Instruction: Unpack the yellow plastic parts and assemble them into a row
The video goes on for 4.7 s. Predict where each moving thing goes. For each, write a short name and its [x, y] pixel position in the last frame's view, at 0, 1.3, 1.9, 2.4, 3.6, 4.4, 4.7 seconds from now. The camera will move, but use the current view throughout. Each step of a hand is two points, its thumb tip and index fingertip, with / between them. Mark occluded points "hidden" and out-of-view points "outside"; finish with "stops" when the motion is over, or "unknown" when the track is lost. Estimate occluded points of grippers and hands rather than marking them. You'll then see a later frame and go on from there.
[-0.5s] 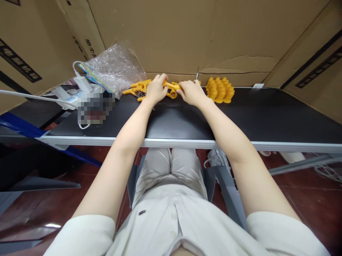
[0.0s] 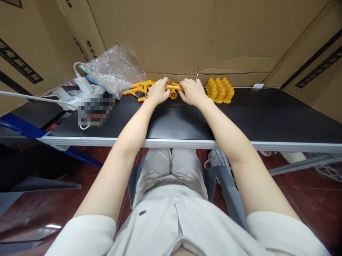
yellow corkscrew handle with metal spiral: [167, 87] [170, 89] [147, 85] [142, 87] hidden hidden hidden
yellow plastic corkscrew sleeve: [179, 87] [187, 85] [192, 83] [191, 84] [217, 94] hidden hidden
left hand: [167, 90]/[170, 83] [169, 92]/[169, 91] [154, 87]/[151, 79] [150, 89]/[147, 81] [147, 87]/[150, 86] unknown
right hand: [179, 90]/[179, 87] [190, 83]/[186, 79] [187, 81]/[188, 79] [187, 83]/[188, 81] [212, 96]/[213, 98] [191, 86]/[191, 87] [173, 90]/[178, 90]

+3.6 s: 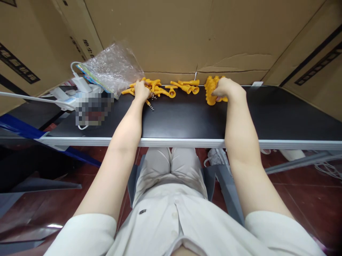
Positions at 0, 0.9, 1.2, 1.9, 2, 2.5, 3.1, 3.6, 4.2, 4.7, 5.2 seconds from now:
yellow corkscrew handle with metal spiral: [162, 91] [162, 91] [162, 91] [164, 87] [165, 86] [163, 81] [163, 85] [167, 87] [169, 91] [166, 90] [163, 86]
yellow plastic corkscrew sleeve: [172, 93] [172, 93] [173, 93] [177, 88] [178, 87] [177, 85] [177, 85] [178, 87] [180, 85] [181, 87] [185, 81]
right hand: [211, 94]/[212, 96] [190, 85]/[190, 86] [172, 89]/[177, 89] [176, 88]/[175, 92] [178, 86]/[177, 89] [181, 88]/[177, 81] [178, 85]/[176, 82] [179, 90]/[177, 85] [184, 84]/[179, 80] [181, 89]/[179, 84] [183, 81]/[181, 76]

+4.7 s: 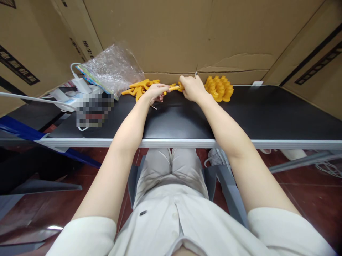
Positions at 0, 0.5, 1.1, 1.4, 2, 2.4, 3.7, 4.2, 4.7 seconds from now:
yellow corkscrew handle with metal spiral: [166, 90] [163, 86] [140, 79] [141, 85] hidden hidden hidden hidden hidden
yellow plastic corkscrew sleeve: [181, 87] [185, 81] [207, 81] [230, 87] [222, 95] hidden hidden hidden hidden
yellow corkscrew handle with metal spiral: hidden hidden [171, 87] [171, 87] [171, 87] [171, 87] [166, 80] stops
left hand: [168, 92]/[170, 90] [160, 91]/[162, 86] [144, 87]/[145, 80] [148, 88]/[149, 83] [150, 90]/[149, 84] [151, 88]/[150, 84] [168, 88]/[170, 79] [166, 89]/[169, 82] [170, 86]/[172, 76]
right hand: [181, 90]/[179, 84] [183, 81]/[181, 77] [204, 83]/[206, 80] [224, 88]/[225, 88] [217, 93]/[219, 96] [192, 89]/[191, 81] [178, 86]/[179, 85] [179, 84]/[178, 85] [181, 88]/[181, 84]

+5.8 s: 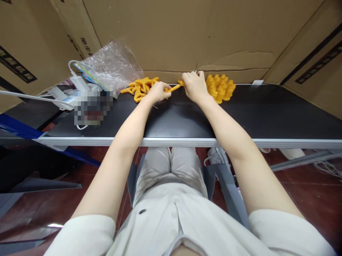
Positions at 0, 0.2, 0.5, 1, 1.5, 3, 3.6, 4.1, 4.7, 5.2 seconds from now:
yellow corkscrew handle with metal spiral: [167, 90] [167, 87] [147, 75] [145, 82] hidden hidden hidden hidden hidden hidden
yellow plastic corkscrew sleeve: [182, 83] [183, 82] [190, 79] [205, 67] [236, 90] hidden hidden hidden hidden hidden
yellow corkscrew handle with metal spiral: hidden hidden hidden [183, 83] [183, 83] [183, 83] [185, 82] [180, 79] [164, 82] [165, 84]
yellow plastic corkscrew sleeve: [194, 88] [194, 88] [194, 88] [194, 88] [194, 88] [193, 89] [197, 84] [193, 81] [180, 86] [180, 82]
left hand: [169, 94]/[171, 91] [165, 93]/[167, 89] [154, 82]/[154, 76] [153, 85]/[154, 81] [157, 88]/[156, 80] [157, 83]/[158, 81] [159, 82]/[160, 79] [162, 85]/[165, 76] [164, 87]/[169, 80] [167, 89]/[169, 83]
right hand: [186, 84]/[180, 80] [187, 82]/[181, 79] [190, 80]/[187, 78] [202, 70]/[205, 66] [231, 70]/[235, 81] [189, 94]/[193, 87] [195, 85]/[195, 81] [189, 80]/[190, 78] [180, 90]/[177, 85] [182, 80]/[178, 82]

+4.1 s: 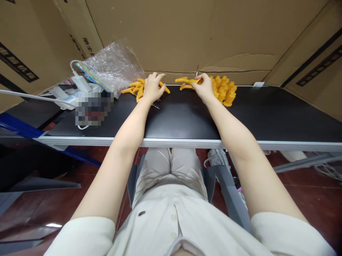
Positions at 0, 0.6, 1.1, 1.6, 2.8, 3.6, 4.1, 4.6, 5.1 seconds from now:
yellow corkscrew handle with metal spiral: [181, 80] [165, 82] [166, 85] [167, 86] [152, 80] [154, 86] hidden hidden hidden
yellow plastic corkscrew sleeve: [194, 82] [181, 87] [181, 83] [180, 87] [192, 82] [220, 62] [245, 92] [238, 97] [240, 96]
left hand: [163, 86]/[166, 77] [165, 88]/[170, 81] [168, 89]/[170, 84] [166, 89]/[170, 83] [157, 84]/[157, 83] [161, 94]/[166, 85] [161, 93]/[166, 88] [161, 92]/[165, 88] [160, 90]/[166, 88]
right hand: [190, 81]/[191, 79] [181, 91]/[178, 86] [183, 81]/[179, 83] [181, 90]/[180, 85] [188, 84]/[189, 81] [217, 65]/[217, 64] [243, 90]/[254, 82] [238, 93]/[247, 88] [204, 81]/[205, 78]

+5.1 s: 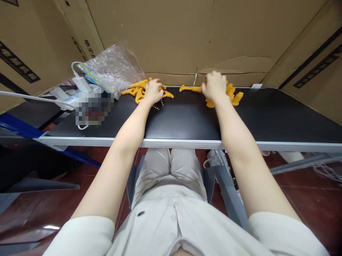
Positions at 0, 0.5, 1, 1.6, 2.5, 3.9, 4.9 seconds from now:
yellow corkscrew handle with metal spiral: [183, 88] [184, 89] [169, 82] [167, 84] [168, 86] [158, 83] [163, 92]
yellow plastic corkscrew sleeve: [196, 90] [195, 92] [185, 84] [185, 81] [185, 84] [204, 79] [209, 86]
left hand: [160, 91]/[165, 90] [161, 91]/[166, 90] [169, 91]/[172, 78] [167, 88]/[170, 79] [168, 91]/[172, 81] [158, 87]/[162, 83] [158, 89]/[163, 87]
right hand: [202, 83]/[204, 80] [191, 93]/[197, 90] [187, 87]/[186, 82] [189, 81]/[184, 79] [186, 86]/[183, 80] [197, 79]/[202, 81] [203, 92]/[206, 89]

